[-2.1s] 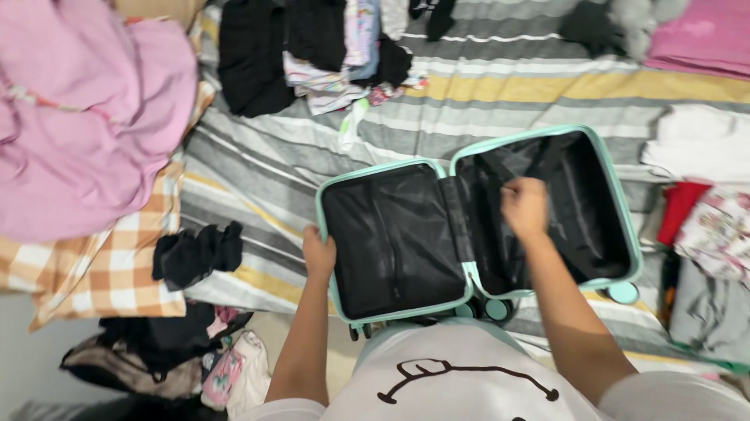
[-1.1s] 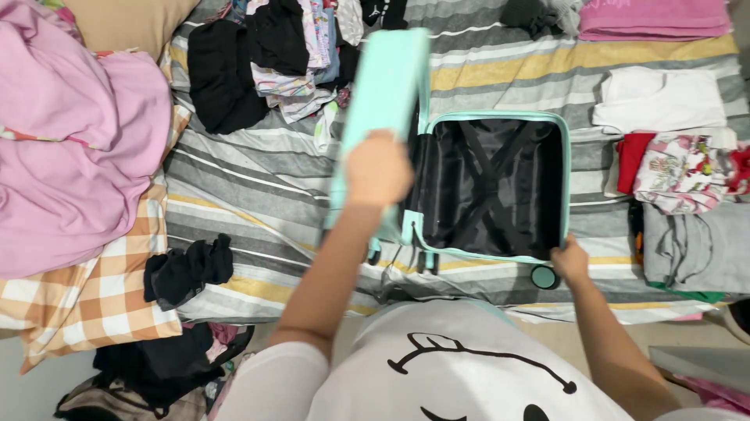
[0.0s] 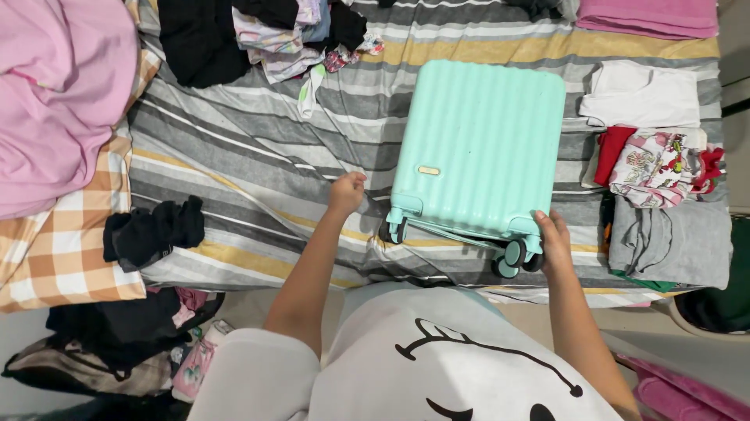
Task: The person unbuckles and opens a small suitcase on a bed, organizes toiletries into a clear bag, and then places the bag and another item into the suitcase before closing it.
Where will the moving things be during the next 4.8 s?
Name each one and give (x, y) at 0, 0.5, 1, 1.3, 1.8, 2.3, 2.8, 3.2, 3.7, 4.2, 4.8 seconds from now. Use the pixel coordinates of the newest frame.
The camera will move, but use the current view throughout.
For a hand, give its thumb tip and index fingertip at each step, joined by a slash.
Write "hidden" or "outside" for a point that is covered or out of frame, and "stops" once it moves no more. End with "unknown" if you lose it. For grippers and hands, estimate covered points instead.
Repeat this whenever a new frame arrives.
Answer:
small mint-green suitcase: (480, 152) (476, 150) (474, 152) (470, 136) (458, 142) (436, 149) (411, 148) (391, 122) (395, 110) (399, 125) (360, 167)
left hand: (361, 184)/(364, 175) (382, 204)/(389, 184) (383, 236)/(381, 226) (379, 195)/(371, 186) (361, 210)/(357, 208) (357, 212)/(358, 208) (402, 265)/(400, 255) (385, 208)/(387, 216) (400, 193)/(381, 181) (391, 200)/(387, 179) (461, 205)/(449, 144)
right hand: (540, 213)/(541, 208) (534, 215)/(541, 215) (533, 222)/(524, 216) (509, 222)/(507, 211) (520, 162)/(495, 167) (475, 214)/(464, 212) (435, 238)/(426, 220) (412, 227)/(404, 181) (385, 188)/(387, 183) (485, 109)/(491, 111) (455, 174)/(450, 174)

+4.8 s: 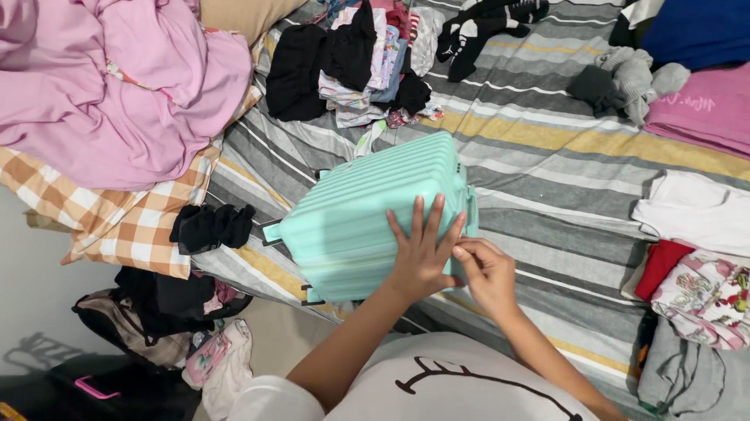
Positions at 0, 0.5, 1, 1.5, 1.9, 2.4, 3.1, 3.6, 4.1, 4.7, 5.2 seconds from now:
small mint-green suitcase: (375, 220) (373, 214) (385, 236) (411, 246) (414, 250) (416, 250) (410, 246) (430, 259) (456, 248) (476, 232) (477, 227)
left hand: (460, 278)/(457, 220) (458, 233)/(449, 207) (448, 296)/(457, 285) (436, 282)/(441, 261) (410, 248)/(392, 215) (409, 247)/(392, 217) (411, 249)/(398, 218) (378, 242)/(364, 243) (414, 222)/(391, 214) (437, 205)/(406, 187) (428, 220)/(423, 196)
right hand: (459, 248)/(456, 247) (474, 206)/(473, 207) (476, 187)/(475, 190) (477, 189)/(476, 192) (462, 180)/(466, 179) (450, 168)/(452, 163) (405, 175)/(417, 182) (471, 203)/(477, 191) (529, 259)/(548, 260) (534, 245)/(568, 239) (525, 261)/(529, 234)

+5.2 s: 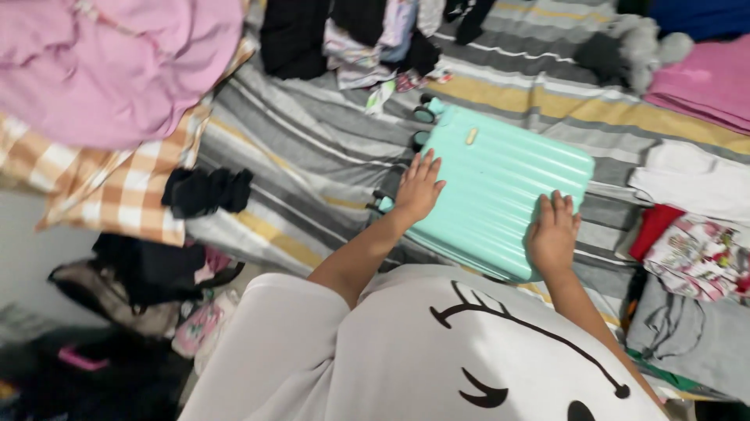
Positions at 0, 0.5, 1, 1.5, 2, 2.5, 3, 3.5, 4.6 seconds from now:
small mint-green suitcase: (492, 191) (493, 196) (491, 200) (475, 244) (451, 348) outside outside (424, 415) hidden
left hand: (442, 184)/(437, 160) (436, 189)/(425, 165) (431, 192)/(409, 175) (403, 226)/(384, 206) (375, 268)/(373, 266) (408, 383)/(402, 377) outside/(405, 410) (399, 420)/(417, 385) (407, 317)/(410, 312)
right hand: (538, 223)/(544, 197) (562, 218)/(561, 212) (579, 216)/(551, 211) (567, 266)/(538, 256) outside/(520, 416) outside outside outside (438, 322)/(428, 308)

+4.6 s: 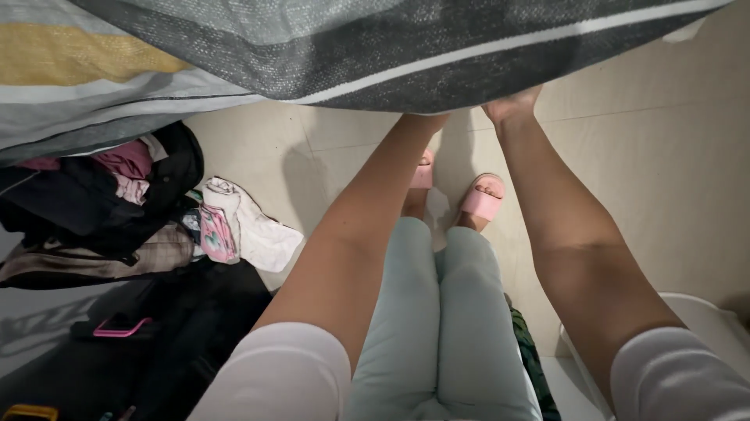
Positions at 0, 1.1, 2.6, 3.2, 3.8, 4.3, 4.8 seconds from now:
left hand: (459, 80)/(459, 67) (476, 253)/(461, 205) (480, 386)/(467, 262) outside outside outside unknown
right hand: (532, 49)/(496, 32) (617, 251)/(565, 240) outside unknown

